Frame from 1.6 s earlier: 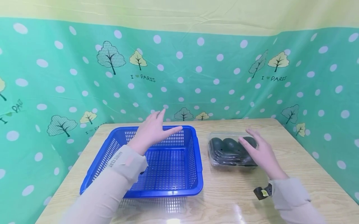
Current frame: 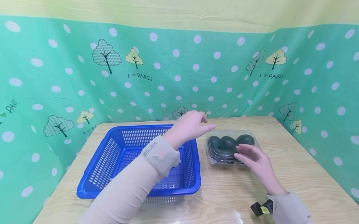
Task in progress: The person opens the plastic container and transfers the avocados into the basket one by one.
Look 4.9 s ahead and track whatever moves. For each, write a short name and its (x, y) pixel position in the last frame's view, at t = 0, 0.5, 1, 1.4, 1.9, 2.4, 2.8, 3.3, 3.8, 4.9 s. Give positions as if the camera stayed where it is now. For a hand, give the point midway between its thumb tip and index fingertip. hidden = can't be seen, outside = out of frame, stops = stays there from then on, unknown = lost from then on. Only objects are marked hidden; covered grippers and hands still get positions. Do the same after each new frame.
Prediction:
clear plastic clamshell container: (232, 148) (232, 148) (232, 148) (232, 148) (232, 148) (232, 148) (243, 148) (244, 147) (243, 146) (237, 146)
left hand: (209, 124) (223, 128) (227, 134) (229, 143) (234, 149) (239, 154) (239, 156) (237, 158) (236, 158) (238, 161)
right hand: (237, 151) (239, 151) (239, 157) (234, 164) (230, 169) (234, 167) (236, 167) (239, 166) (245, 166) (249, 164)

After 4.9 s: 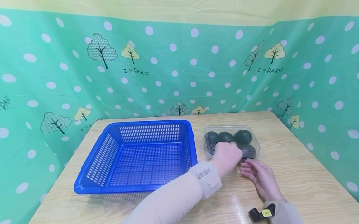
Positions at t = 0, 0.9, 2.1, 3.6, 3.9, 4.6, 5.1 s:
left hand: (235, 157) (236, 151) (224, 120) (218, 110) stops

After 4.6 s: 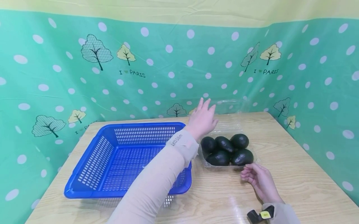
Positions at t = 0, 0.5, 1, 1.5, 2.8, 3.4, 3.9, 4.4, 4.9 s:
left hand: (215, 112) (215, 112) (214, 114) (216, 116) (213, 129) (211, 138) (212, 143) (209, 145) (208, 147)
right hand: (245, 167) (245, 168) (245, 167) (255, 166) (253, 149) stops

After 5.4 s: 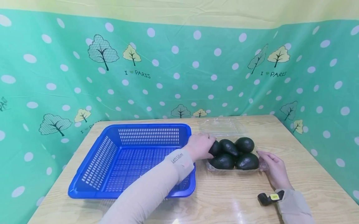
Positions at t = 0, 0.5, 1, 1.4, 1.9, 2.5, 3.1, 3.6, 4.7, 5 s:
dark green avocado: (214, 147) (214, 148) (215, 147) (214, 148) (214, 148) (214, 146) (214, 130) (198, 122) (176, 127) (175, 129)
left hand: (212, 150) (212, 150) (213, 150) (212, 151) (213, 151) (213, 150) (214, 132) (195, 122) (171, 122) (170, 126)

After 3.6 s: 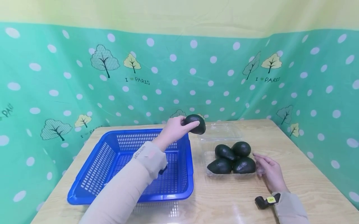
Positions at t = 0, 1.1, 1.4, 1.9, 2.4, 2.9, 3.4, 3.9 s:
dark green avocado: (195, 124) (174, 129) (173, 131) (170, 133) (167, 135) (165, 138) (166, 145) (166, 147)
left hand: (193, 125) (169, 125) (169, 129) (166, 132) (166, 135) (162, 139) (163, 146) (164, 149)

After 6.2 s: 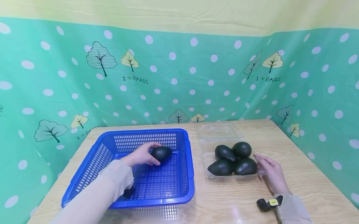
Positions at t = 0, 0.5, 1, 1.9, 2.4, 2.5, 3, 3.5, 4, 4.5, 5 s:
left hand: (158, 157) (158, 157) (158, 155) (159, 155) (157, 154) (157, 153) (156, 148) (155, 141) (157, 136) (160, 134) (162, 133)

